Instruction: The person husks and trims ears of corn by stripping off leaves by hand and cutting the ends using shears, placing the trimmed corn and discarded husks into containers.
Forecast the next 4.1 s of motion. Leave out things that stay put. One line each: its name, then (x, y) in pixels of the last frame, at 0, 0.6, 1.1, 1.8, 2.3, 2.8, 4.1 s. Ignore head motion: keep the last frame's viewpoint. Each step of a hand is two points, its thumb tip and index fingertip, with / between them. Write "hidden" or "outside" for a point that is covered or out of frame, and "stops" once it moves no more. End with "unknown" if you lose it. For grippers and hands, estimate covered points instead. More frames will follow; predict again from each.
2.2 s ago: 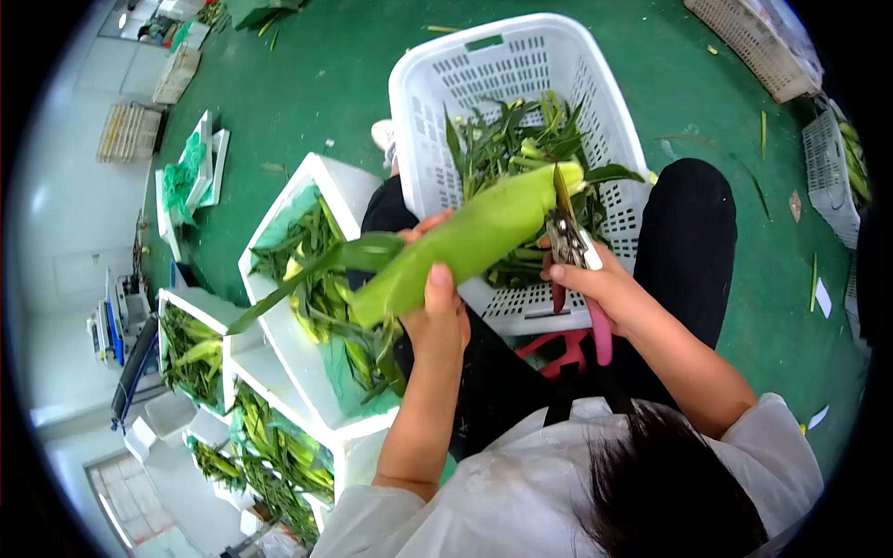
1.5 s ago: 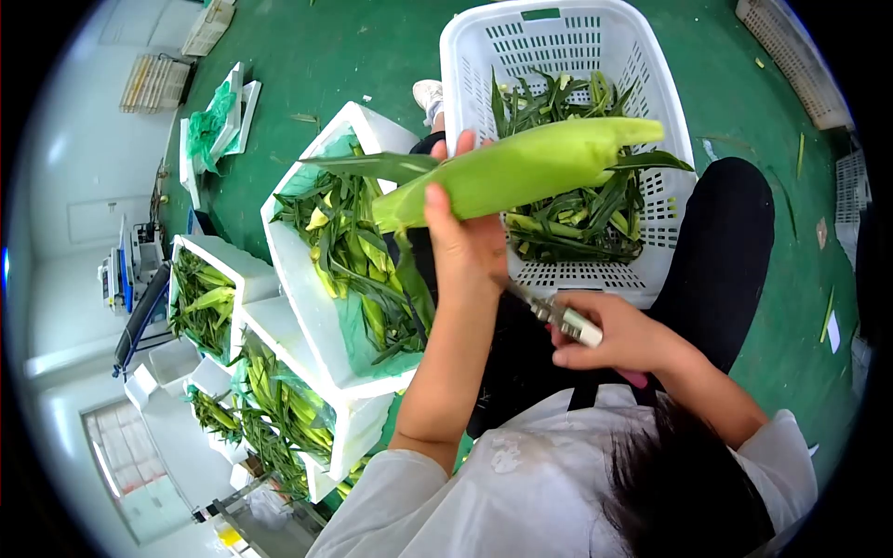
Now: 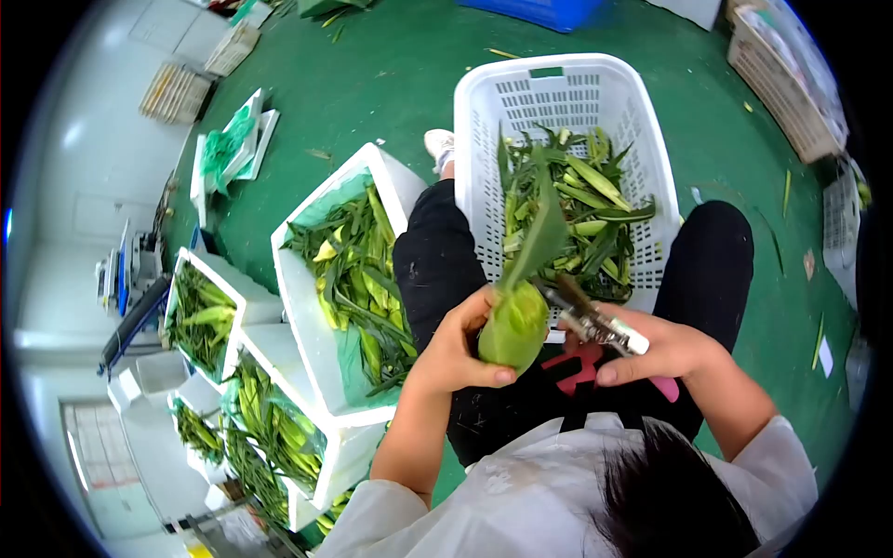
pink-handled pruning shears: (600, 328) (665, 273) (628, 282) (623, 254) (419, 506) (479, 402) (549, 344)
green ear of corn: (513, 326) (578, 329) (577, 313) (552, 306) (372, 452) hidden hidden
left hand: (513, 377)/(525, 310) (576, 348)/(584, 288) (564, 335)/(580, 276) (499, 284)/(516, 315) (384, 473)/(411, 461) outside (376, 416)/(410, 416)
right hand: (599, 384)/(567, 327) (638, 320)/(622, 293) (620, 320)/(617, 295) (605, 278)/(589, 258) (437, 510)/(401, 501) (491, 437)/(481, 411) (540, 397)/(524, 367)

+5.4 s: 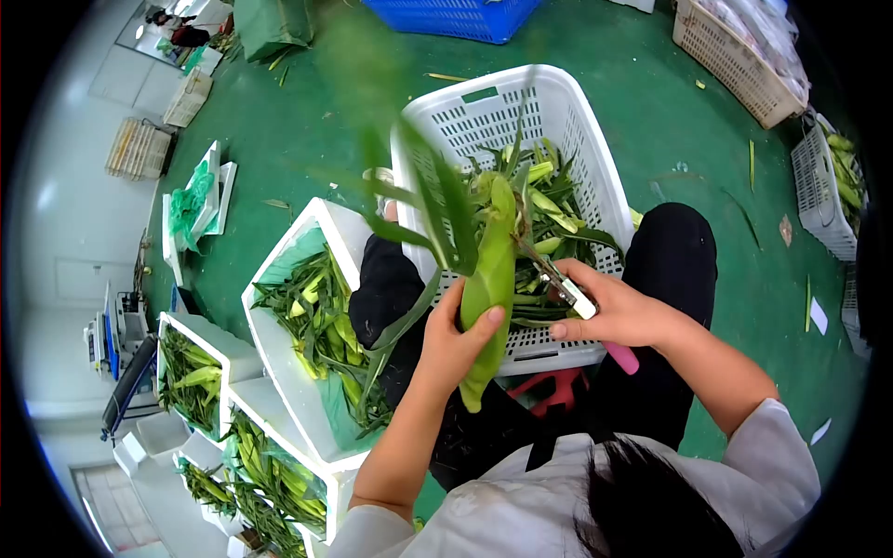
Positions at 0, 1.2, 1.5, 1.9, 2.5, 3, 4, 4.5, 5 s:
pink-handled pruning shears: (561, 285) (578, 344) (567, 311) (542, 348) (524, 341) (529, 327) (498, 355) (407, 320) (542, 276)
green ear of corn: (488, 290) (505, 377) (494, 371) (384, 328) (409, 322) (444, 313) hidden hidden hidden
corn husk piece with long dark leaves: hidden hidden hidden hidden hidden hidden (386, 350) (394, 331) (453, 286)
left hand: (496, 306)/(483, 276) (488, 364)/(525, 357) (504, 392)/(522, 343) (337, 326)/(347, 290) (369, 332)/(386, 291) (411, 306)/(443, 286) outside (335, 366)/(339, 358) (344, 327)/(361, 323)
right hand: (552, 334)/(550, 275) (572, 397)/(561, 361) (559, 325)/(552, 337) (533, 373)/(522, 371) (509, 368)/(505, 362) (518, 369)/(521, 322) (493, 364)/(491, 351) (412, 333)/(395, 302) (521, 295)/(532, 266)

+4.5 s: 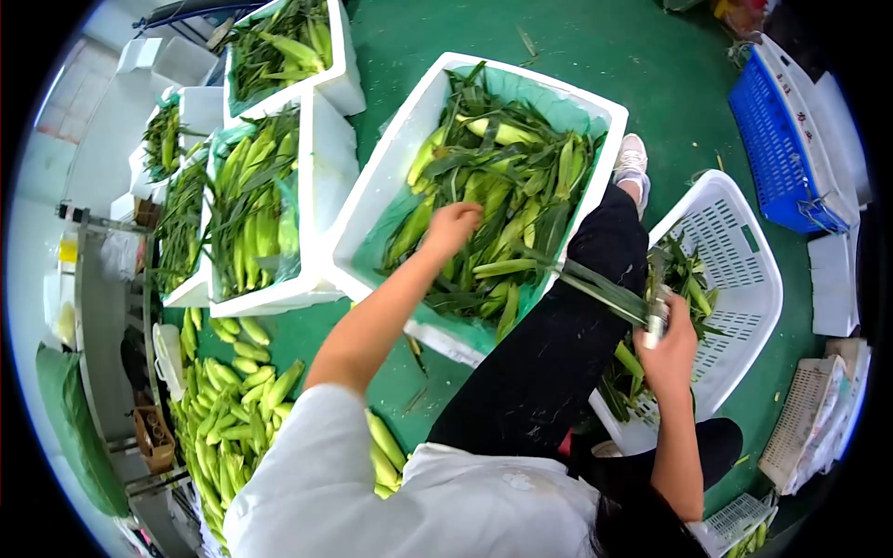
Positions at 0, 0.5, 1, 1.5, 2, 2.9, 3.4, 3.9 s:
pink-handled pruning shears: (656, 318) (705, 395) (705, 394) (760, 442) (702, 420) (698, 465) (673, 453) (677, 489)
green ear of corn: hidden (522, 233) (646, 305) (720, 280) (676, 387) (677, 440) (723, 361) (660, 375)
corn husk piece with long dark leaves: (593, 283) (655, 318) hidden hidden hidden hidden hidden hidden
long strip of corn husk: hidden hidden (627, 250) (767, 414) hidden hidden hidden hidden
left hand: (473, 214)/(480, 212) (524, 203)/(536, 218) (639, 263)/(675, 254) (728, 272)/(726, 258) (692, 399)/(668, 362) (703, 428)/(658, 453) (743, 352)/(734, 309) (680, 318)/(698, 340)
right hand: (644, 328)/(665, 298) (693, 391)/(698, 378) (675, 412)/(689, 376) (749, 425)/(760, 419) (684, 452)/(697, 393) (684, 489)/(678, 467) (670, 475)/(652, 436) (681, 522)/(645, 499)

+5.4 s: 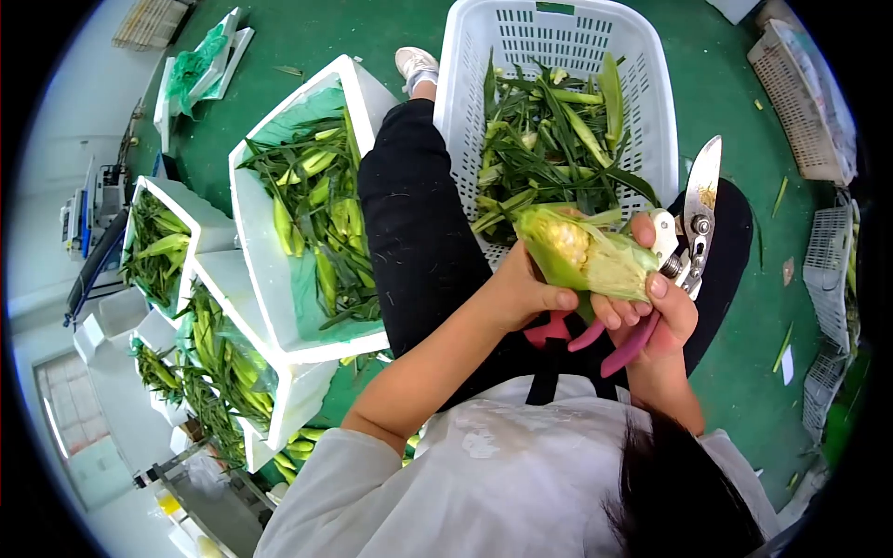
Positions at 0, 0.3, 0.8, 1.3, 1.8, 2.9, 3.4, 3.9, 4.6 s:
pink-handled pruning shears: (684, 251) (641, 259) (448, 413) (492, 296) (557, 283) (646, 208) (642, 181) (625, 235) (608, 270)
green ear of corn: (575, 252) (559, 246) (432, 297) hidden hidden hidden hidden hidden hidden
green ear of corn: hidden hidden hidden (314, 162) (314, 162) (560, 120) (543, 169) (553, 114) (561, 144)
left hand: (580, 296)/(597, 215) (545, 246)/(531, 202) (409, 325)/(471, 313) (357, 509)/(357, 509) (318, 154)/(327, 159) (575, 190)/(533, 138) (525, 215)/(527, 143) (577, 151)/(541, 111) (559, 124)/(538, 113)
right hand: (664, 274)/(635, 231) (579, 277)/(586, 230) (457, 431)/(412, 392) (483, 323)/(482, 298) (544, 308)/(540, 292) (620, 257)/(652, 177) (630, 213)/(624, 199) (618, 257)/(585, 239) (597, 291)/(575, 273)

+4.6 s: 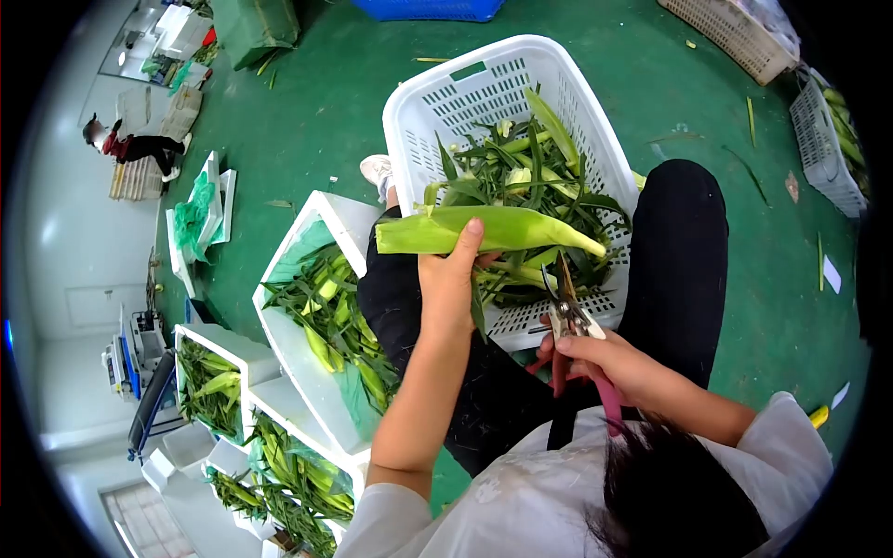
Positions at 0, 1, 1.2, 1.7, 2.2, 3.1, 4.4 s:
pink-handled pruning shears: (571, 318) (556, 272) (552, 307) (612, 217) (547, 304) (565, 296) (590, 281)
green ear of corn: (488, 230) (475, 287) (472, 283) (459, 309) (483, 312) (461, 305) (478, 325)
short strip of corn husk: hidden hidden (518, 287) (552, 201) (556, 251) hidden hidden
left hand: (473, 220)/(462, 210) (428, 264)/(471, 257) (436, 260)/(462, 253) (413, 288)/(467, 253) (499, 321)/(485, 287) (455, 310)/(453, 258) (457, 327)/(534, 287)
right hand: (559, 344)/(548, 329) (544, 309)/(540, 284) (540, 341)/(546, 286) (614, 234)/(620, 194) (533, 342)/(533, 329) (543, 338)/(541, 297) (585, 301)/(557, 278)

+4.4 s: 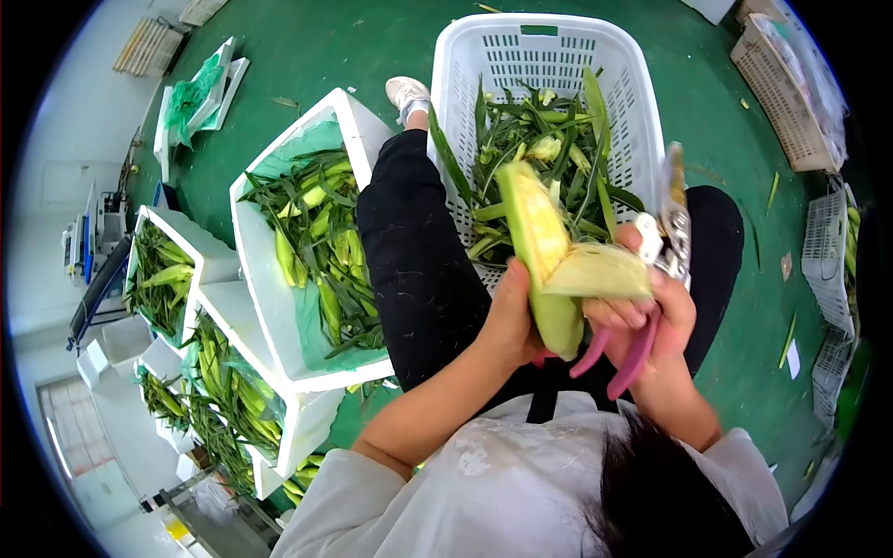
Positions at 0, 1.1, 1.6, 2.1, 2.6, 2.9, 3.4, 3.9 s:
pink-handled pruning shears: (666, 251) (642, 293) (651, 235) (404, 455) (449, 370) (500, 339) (550, 310) (591, 298)
green ear of corn: (544, 258) (537, 280) (565, 270) (364, 344) hidden hidden hidden hidden
green ear of corn: hidden hidden hidden (361, 209) (361, 209) (361, 209) (363, 209) (452, 153)
left hand: (504, 257)/(582, 243) (507, 235)/(501, 259) (482, 260)/(534, 264) (358, 374)/(403, 360) outside (300, 372)/(293, 364) (361, 204)/(380, 210) (448, 184)/(471, 155)
right hand: (659, 267)/(629, 238) (604, 334)/(592, 289) (660, 234)/(642, 209) (421, 445)/(394, 432) (447, 392)/(438, 375) (499, 382)/(484, 348) (548, 339)/(527, 317) (558, 337)/(563, 270)

